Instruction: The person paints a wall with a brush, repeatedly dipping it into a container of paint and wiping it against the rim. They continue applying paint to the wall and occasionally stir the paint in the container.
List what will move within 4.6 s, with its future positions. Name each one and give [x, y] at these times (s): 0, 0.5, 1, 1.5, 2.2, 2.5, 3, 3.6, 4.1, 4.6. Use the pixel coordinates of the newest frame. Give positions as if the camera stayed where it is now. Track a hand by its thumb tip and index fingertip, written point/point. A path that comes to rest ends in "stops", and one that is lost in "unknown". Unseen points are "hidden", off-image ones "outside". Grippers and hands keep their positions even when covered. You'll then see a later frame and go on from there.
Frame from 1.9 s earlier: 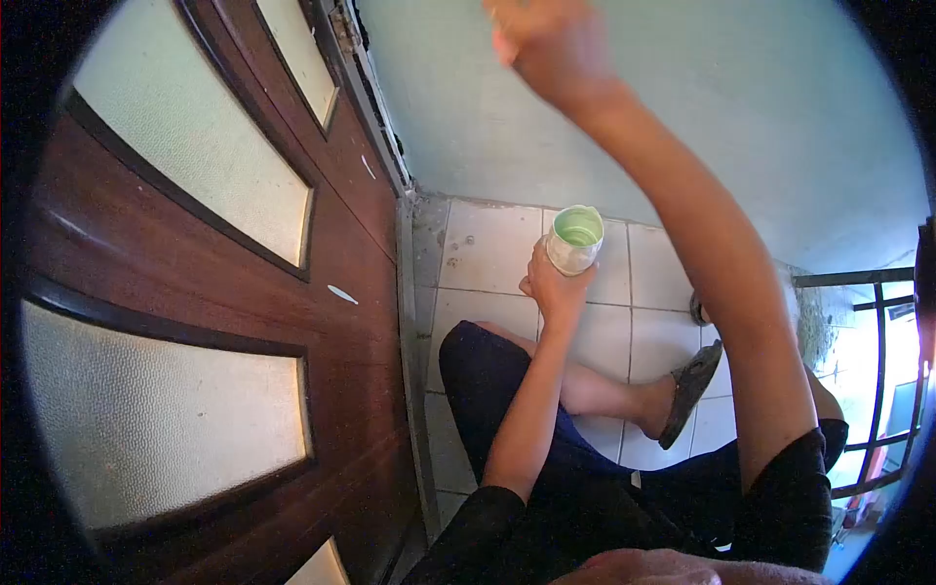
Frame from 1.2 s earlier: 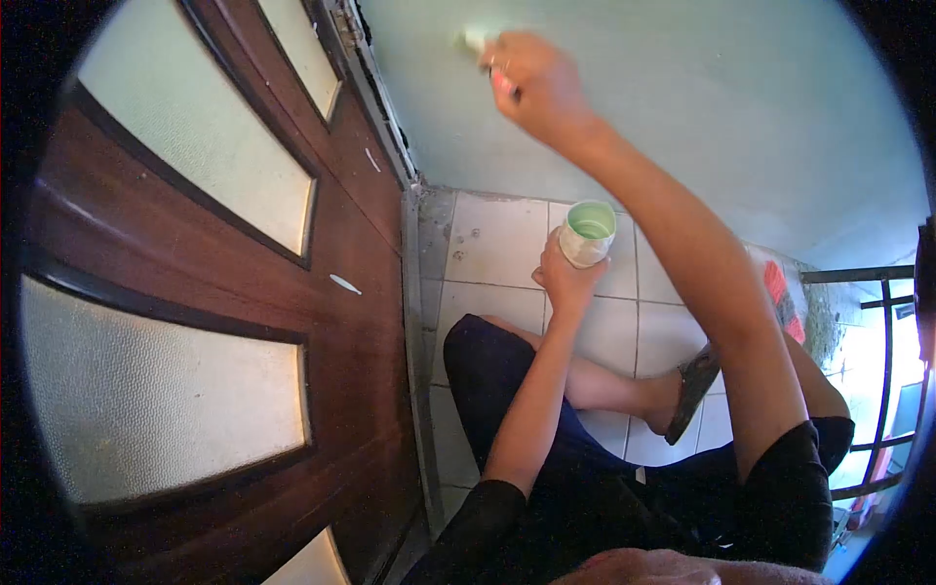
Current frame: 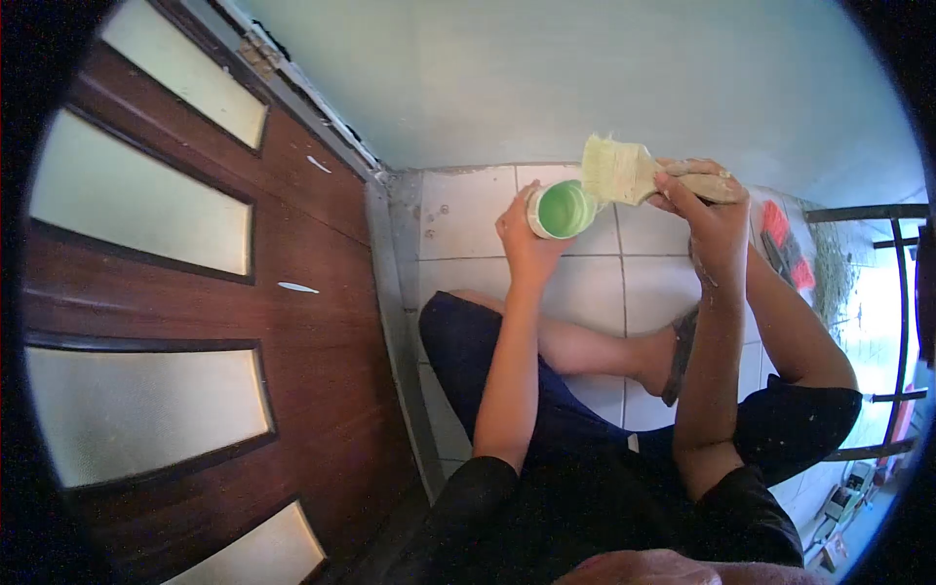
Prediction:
paintbrush with red-tipped handle: [654, 177] [633, 203] [588, 221] [579, 218] [581, 223] [579, 221] [591, 202] [587, 201] [594, 195] [588, 200]
right hand: [663, 179]/[664, 170] [636, 194]/[641, 199] [578, 217]/[594, 213] [572, 219]/[589, 214] [572, 230]/[591, 229] [569, 225]/[588, 227] [600, 194]/[611, 202] [604, 187]/[596, 194] [634, 176]/[624, 183] [602, 192]/[603, 191]

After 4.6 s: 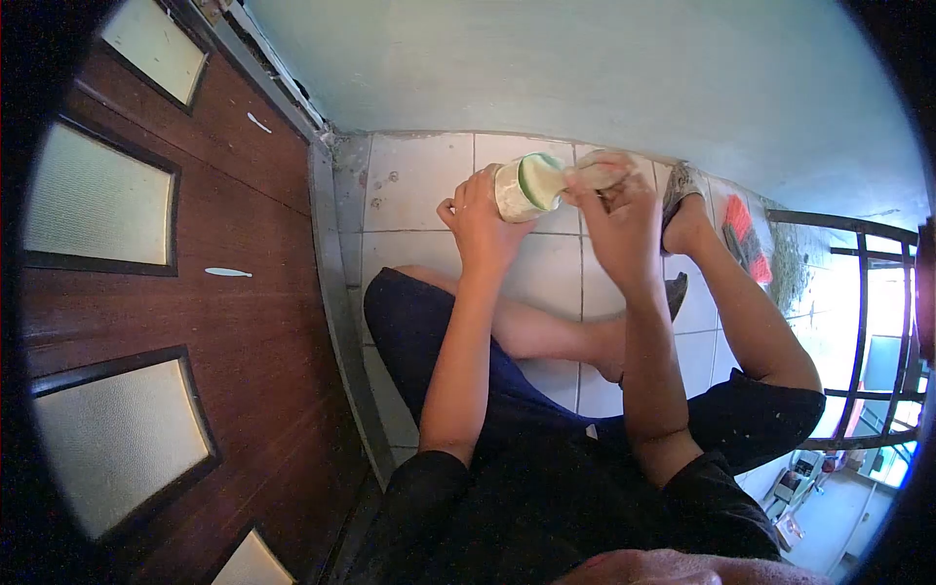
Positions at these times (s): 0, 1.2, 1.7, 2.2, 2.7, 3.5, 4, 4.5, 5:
white cup of green paint: [525, 189] [505, 176] [494, 176] [497, 174] [488, 170] [473, 169] stops
paintbrush with red-tipped handle: [567, 178] [540, 178] [588, 158] [586, 157] [571, 144] outside outside outside outside
left hand: [532, 218]/[500, 169] [512, 212]/[470, 164] [504, 211]/[460, 166] [511, 206]/[462, 162] [504, 204]/[452, 163] [492, 198]/[435, 167] [497, 199]/[442, 168] stops
right hand: [585, 171]/[585, 170] [554, 210]/[546, 192] [632, 170]/[626, 147] [640, 157]/[628, 153] [615, 159]/[583, 152] outside [516, 1]/outside outside outside

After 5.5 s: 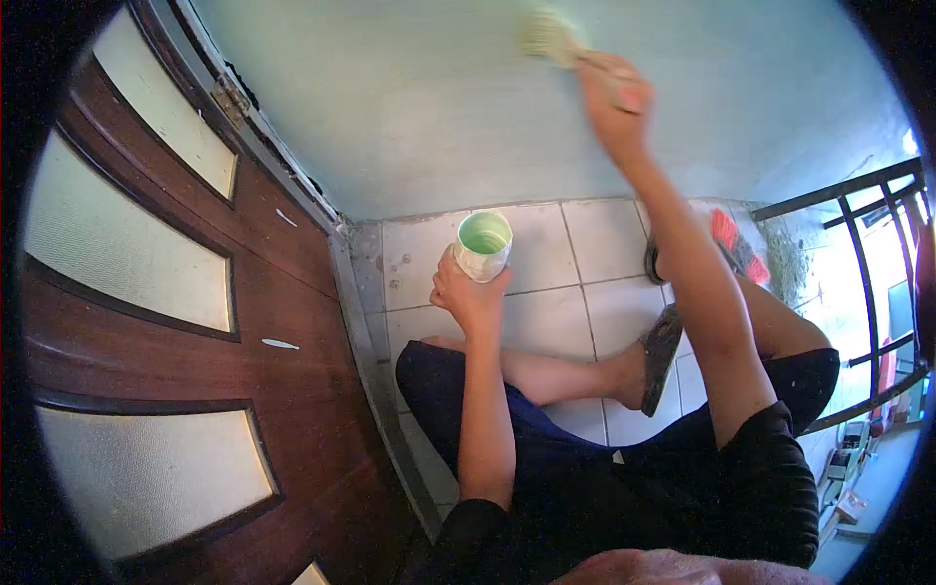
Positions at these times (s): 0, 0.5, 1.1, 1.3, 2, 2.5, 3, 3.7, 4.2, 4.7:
white cup of green paint: [483, 244] [478, 243] [474, 246] [474, 243] [454, 253] [427, 253] [439, 249] [490, 245] stops
paintbrush with red-tipped handle: [582, 60] [533, 72] [631, 94] [667, 106] [554, 113] [454, 110] [726, 91] [666, 53] [655, 27] [765, 53]
left hand: [505, 267]/[456, 246] [502, 264]/[453, 247] [500, 269]/[450, 249] [501, 265]/[451, 247] [489, 260]/[439, 260] [465, 255]/[416, 261] [477, 254]/[427, 255] [525, 258]/[476, 239] stops
right hand: [582, 68]/[578, 60] [514, 94]/[517, 105] [633, 101]/[630, 94] [654, 108]/[656, 106] [554, 126]/[554, 124] [446, 135]/[443, 134] [729, 87]/[723, 80] [665, 60]/[659, 56] [630, 26]/[637, 41] [765, 50]/[760, 46]

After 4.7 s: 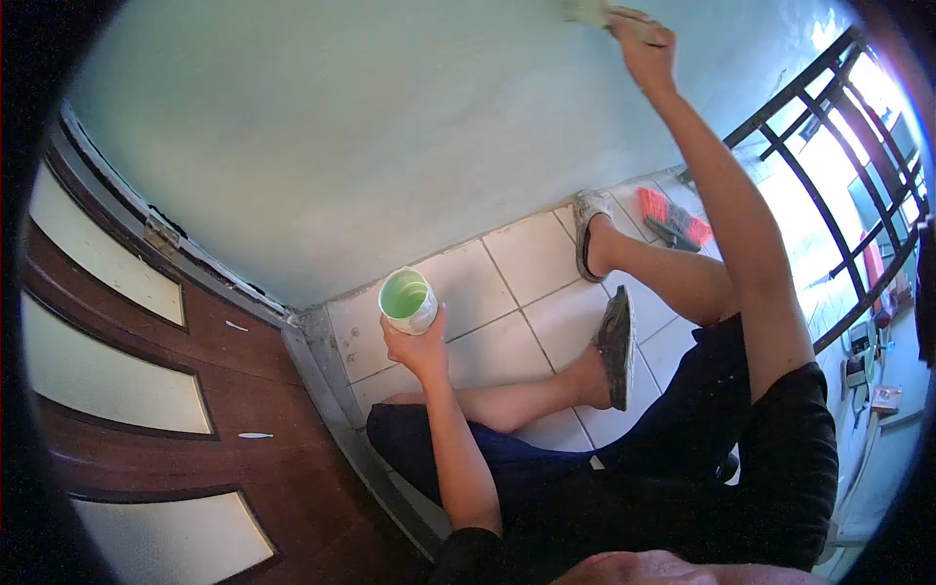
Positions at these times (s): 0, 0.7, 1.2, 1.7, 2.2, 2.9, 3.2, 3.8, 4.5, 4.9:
white cup of green paint: [408, 301] [415, 304] [374, 315] [352, 334] [372, 317] [447, 314] stops
paintbrush with red-tipped handle: [614, 22] [441, 80] [543, 97] [443, 169] [469, 187] [492, 239] [466, 281] [443, 305] [446, 316] [445, 316]
left hand: [442, 307]/[396, 303] [450, 308]/[403, 303] [413, 312]/[366, 321] [385, 324]/[345, 343] [405, 319]/[359, 324] [456, 338]/[424, 305] [461, 341]/[433, 304] [464, 339]/[430, 301] [467, 333]/[434, 296] [467, 330]/[432, 296]
right hand: [613, 18]/[608, 17] [443, 98]/[435, 98] [529, 107]/[536, 111] [451, 184]/[453, 187] [460, 201]/[464, 203] [496, 234]/[493, 224] [470, 287]/[467, 271] [453, 305]/[452, 298] [461, 308]/[462, 310] [452, 317]/[452, 308]

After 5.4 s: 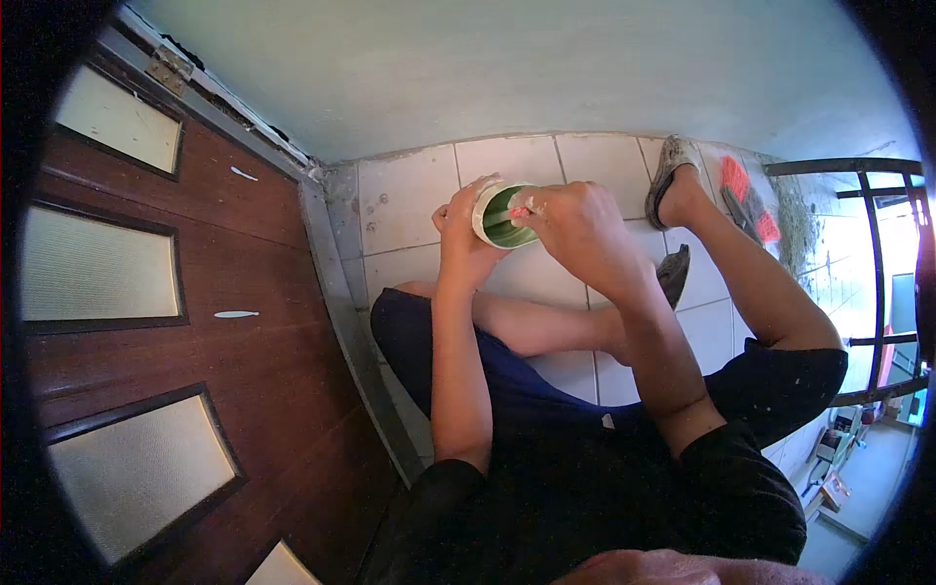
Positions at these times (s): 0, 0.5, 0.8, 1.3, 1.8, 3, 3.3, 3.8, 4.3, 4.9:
white cup of green paint: [506, 215] [507, 215] [507, 215] [504, 202] [497, 195] [507, 205] [506, 209] [501, 204] [498, 198] [484, 190]
paintbrush with red-tipped handle: [510, 215] [513, 215] [513, 213] [516, 188] [508, 186] [532, 169] [540, 173] [550, 165] [562, 152] [536, 160]
left hand: [521, 233]/[494, 180] [521, 235]/[497, 181] [517, 235]/[492, 180] [519, 238]/[491, 183] [518, 235]/[487, 184] [512, 242]/[484, 187] [513, 244]/[486, 186] [515, 240]/[485, 186] [515, 235]/[480, 185] [506, 225]/[462, 181]
right hand: [524, 216]/[527, 206] [523, 218]/[526, 211] [537, 214]/[534, 215] [539, 194]/[537, 183] [535, 202]/[528, 183] [550, 164]/[561, 143] [557, 153]/[569, 138] [573, 139]/[574, 136] [603, 131]/[597, 130] [580, 151]/[566, 151]

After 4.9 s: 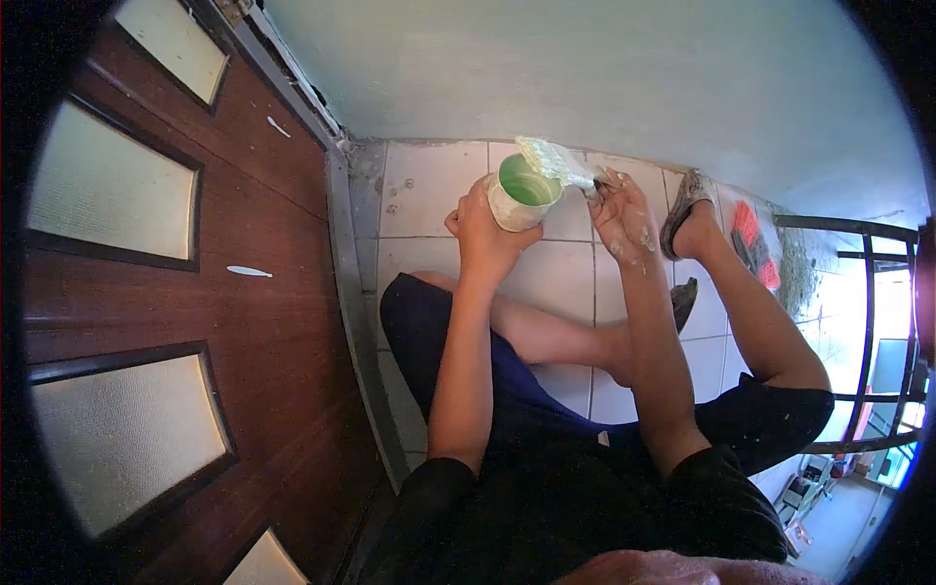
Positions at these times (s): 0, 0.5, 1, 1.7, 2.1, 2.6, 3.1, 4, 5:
white cup of green paint: [522, 192] [471, 182] [423, 178] [350, 199] [341, 205] [348, 202] [351, 201] [350, 200] [360, 197]
paintbrush with red-tipped handle: [576, 173] [538, 175] [492, 155] [434, 141] [384, 152] [533, 160] [527, 138] [468, 139] [506, 145]
left hand: [538, 230]/[502, 179] [504, 207]/[455, 177] [462, 201]/[411, 183] [394, 192]/[340, 196] [388, 186]/[337, 196] [397, 187]/[342, 196] [395, 189]/[342, 200] [397, 188]/[343, 192] [409, 180]/[355, 185]
right hand: [619, 172]/[606, 169] [575, 199]/[566, 193] [509, 183]/[509, 160] [430, 150]/[437, 139] [384, 158]/[388, 150] [521, 173]/[516, 169] [528, 144]/[531, 140] [468, 148]/[466, 158] [507, 155]/[504, 164]

